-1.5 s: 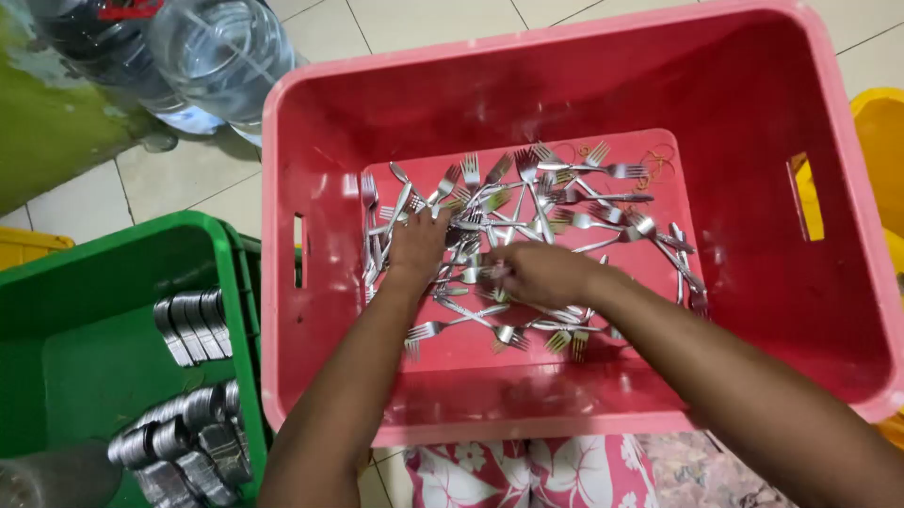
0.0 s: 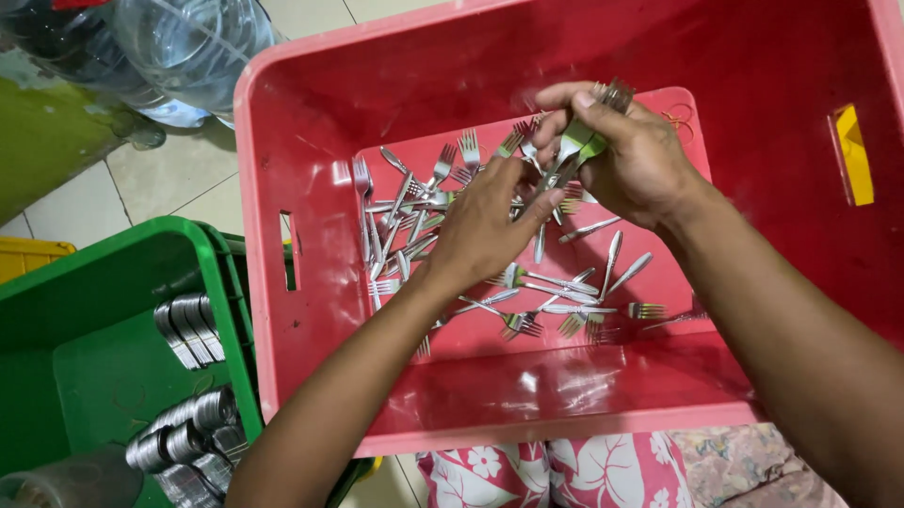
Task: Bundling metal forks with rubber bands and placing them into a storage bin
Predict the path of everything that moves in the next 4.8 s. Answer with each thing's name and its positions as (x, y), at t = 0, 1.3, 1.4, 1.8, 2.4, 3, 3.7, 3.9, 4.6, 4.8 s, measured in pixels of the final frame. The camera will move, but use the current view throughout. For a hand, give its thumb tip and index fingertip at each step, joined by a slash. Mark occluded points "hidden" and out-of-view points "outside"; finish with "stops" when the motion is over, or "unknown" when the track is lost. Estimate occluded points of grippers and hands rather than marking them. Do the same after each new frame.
bunch of metal forks: (565, 159) (562, 158) (559, 162) (466, 189) (465, 198) (409, 142) (405, 149) stops
left hand: (557, 195)/(525, 190) (549, 187)/(536, 199) (551, 195)/(537, 186) (493, 171)/(483, 183) (504, 171)/(491, 196) (408, 122)/(407, 143) (405, 131)/(407, 148) (414, 135)/(413, 148) stops
right hand: (582, 96)/(543, 96) (608, 96)/(582, 82) (602, 101)/(574, 89) (561, 181)/(549, 115) (542, 182)/(530, 174) (549, 152)/(549, 128) (563, 134)/(561, 138) (526, 154)/(533, 156) (571, 105)/(569, 105) (513, 144)/(518, 143)

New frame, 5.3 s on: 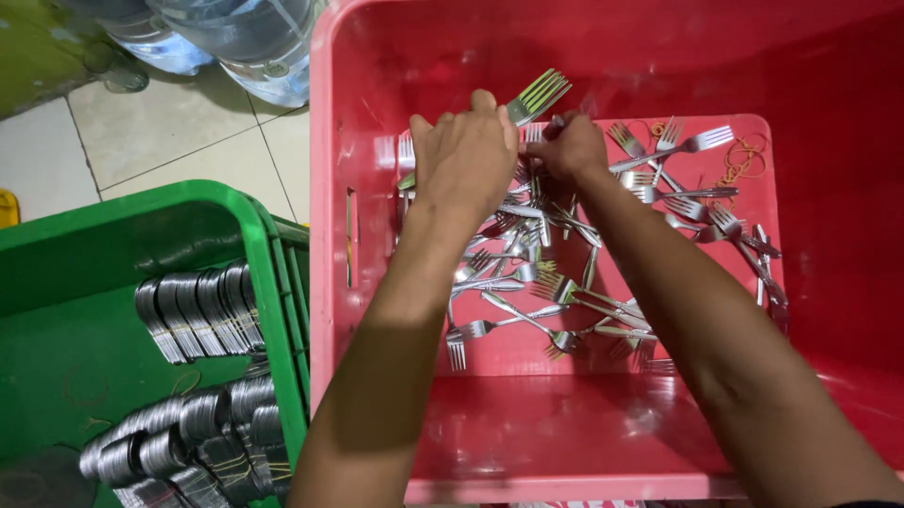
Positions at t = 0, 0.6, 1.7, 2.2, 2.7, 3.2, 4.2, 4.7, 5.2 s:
bunch of metal forks: (487, 130) (482, 131) (476, 131) (481, 125) (476, 122) (479, 124) (482, 123) (540, 137) (702, 270)
handful of metal forks: (562, 148) (588, 140) (536, 162) (539, 156) (586, 142) (585, 154) (548, 175) (621, 165) hidden
left hand: (503, 113)/(486, 127) (500, 114)/(482, 127) (496, 112)/(475, 126) (497, 105)/(478, 116) (496, 102)/(478, 117) (496, 102)/(478, 115) (500, 103)/(480, 113) (531, 133)/(523, 156) (694, 283)/(665, 274)
right hand: (526, 152)/(550, 142) (573, 116)/(565, 125) (496, 153)/(523, 130) (509, 129)/(524, 147) (583, 79)/(573, 84) (563, 166)/(568, 158) (519, 191)/(539, 197) (641, 75)/(602, 65) (740, 185)/(724, 216)

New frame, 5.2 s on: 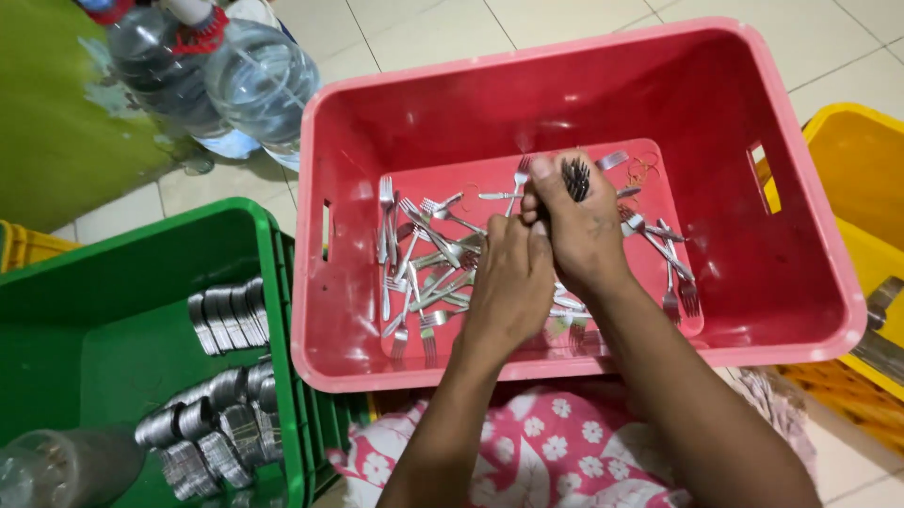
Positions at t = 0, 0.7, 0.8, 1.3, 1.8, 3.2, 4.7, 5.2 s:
bunch of metal forks: (544, 226) (550, 240) (551, 236) (559, 243) (559, 244) (458, 294) (323, 257) (291, 258)
left hand: (540, 234)/(540, 243) (547, 278)/(539, 281) (546, 279)/(541, 267) (550, 279)/(549, 278) (550, 276)/(551, 279) (437, 285)/(416, 334) (290, 221)/(335, 261) (262, 236)/(308, 266)
right hand: (536, 161)/(540, 184) (569, 142)/(567, 181) (569, 146)/(572, 182) (551, 157)/(558, 178) (552, 161)/(554, 175) (490, 298)/(483, 286) unknown

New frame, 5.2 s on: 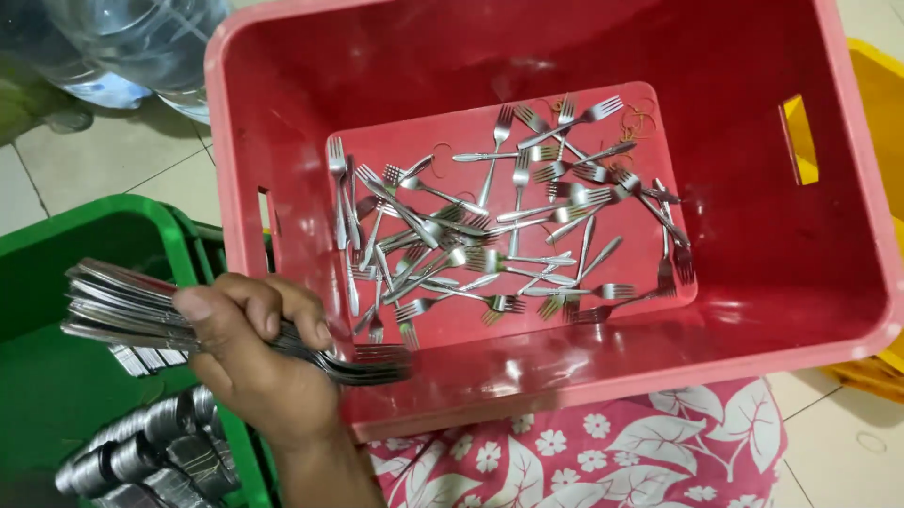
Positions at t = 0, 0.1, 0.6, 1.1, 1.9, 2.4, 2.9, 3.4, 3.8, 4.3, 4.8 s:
bunch of metal forks: (233, 325) (248, 319) (250, 321) (166, 329) (138, 343) (150, 344) (147, 343) (166, 338) (189, 334) (182, 334) (167, 331)
handful of metal forks: hidden hidden hidden hidden hidden hidden hidden (447, 197) (482, 178) (428, 205) (428, 201)
left hand: (177, 305)/(262, 325) (201, 296)/(278, 319) (209, 293)/(279, 322) (111, 310)/(215, 329) (69, 314)/(172, 336) (86, 314)/(187, 339) (76, 320)/(185, 335) (97, 306)/(194, 328) (119, 297)/(217, 322) (120, 303)/(214, 325) (102, 305)/(202, 324)

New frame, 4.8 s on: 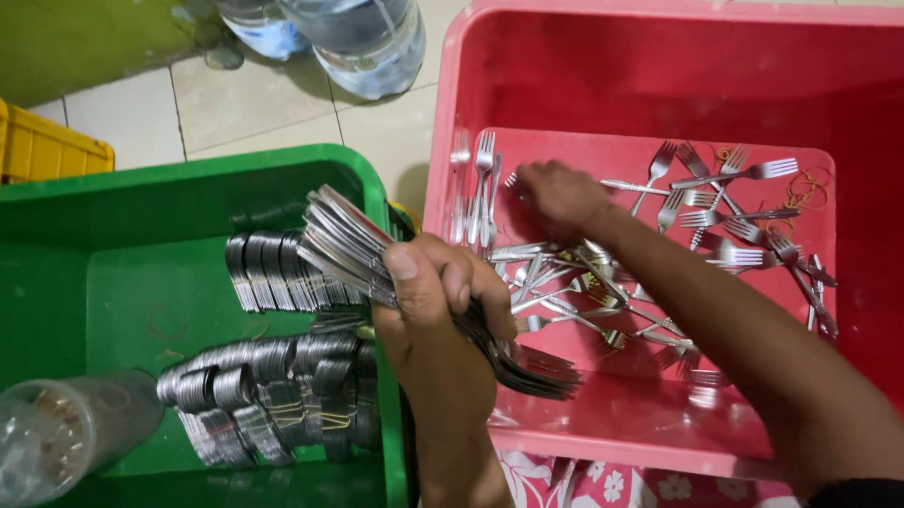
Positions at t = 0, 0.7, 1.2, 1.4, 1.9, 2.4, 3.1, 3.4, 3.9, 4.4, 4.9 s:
bunch of metal forks: (431, 296) (436, 296) (458, 288) (457, 284) (499, 286) (516, 281) (531, 287) (536, 278) (535, 275) (541, 272) (541, 267)
handful of metal forks: (544, 209) (563, 196) (541, 192) (560, 185) (664, 175) (658, 180) (706, 178) (697, 174) (774, 177) (738, 191) (800, 199)
left hand: (388, 256)/(454, 296) (398, 255)/(459, 304) (425, 248)/(485, 301) (422, 243)/(479, 298) (470, 242)/(529, 295) (494, 241)/(547, 297) (510, 243)/(553, 300) (516, 239)/(558, 298) (520, 239)/(561, 296) (532, 241)/(569, 294) (538, 234)/(569, 296)
right hand: (516, 197)/(528, 189) (537, 164)/(552, 162) (517, 193)/(529, 182) (530, 175)/(539, 176) (655, 141)/(653, 144) (626, 175)/(643, 188) (668, 176)/(675, 169) (672, 176)/(683, 170) (774, 123)/(754, 128) (684, 197)/(717, 203) (767, 178)/(785, 189)

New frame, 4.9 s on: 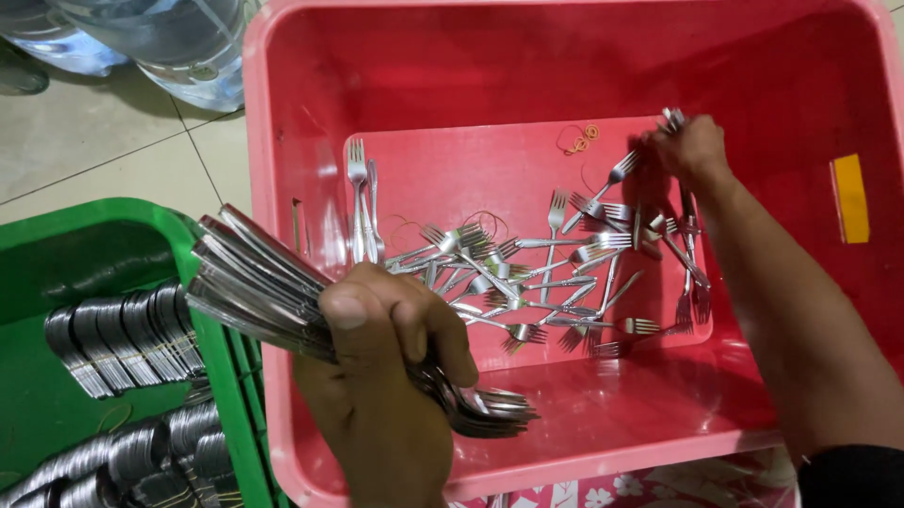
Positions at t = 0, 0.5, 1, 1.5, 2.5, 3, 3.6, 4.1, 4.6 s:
bunch of metal forks: (356, 327) (367, 317) (362, 321) (364, 323) (572, 332) (581, 331) (564, 332) (572, 327) (573, 325)
handful of metal forks: (681, 155) (670, 145) (651, 181) (657, 152) (709, 250) (725, 250) (727, 241) (707, 242) (708, 258)
left hand: (334, 295)/(405, 348) (345, 284)/(417, 337) (348, 284)/(420, 343) (326, 268)/(389, 309) (653, 342)/(608, 331) (643, 333)/(600, 344) (619, 324)/(583, 341) (629, 327)/(601, 330) (641, 332)/(600, 321)
right hand: (650, 139)/(668, 146) (653, 130)/(670, 111) (612, 180)/(610, 180) (697, 63)/(679, 75) (743, 136)/(704, 177) (761, 142)/(723, 179) (884, 150)/(746, 107) (846, 168)/(827, 67) (751, 177)/(740, 143)

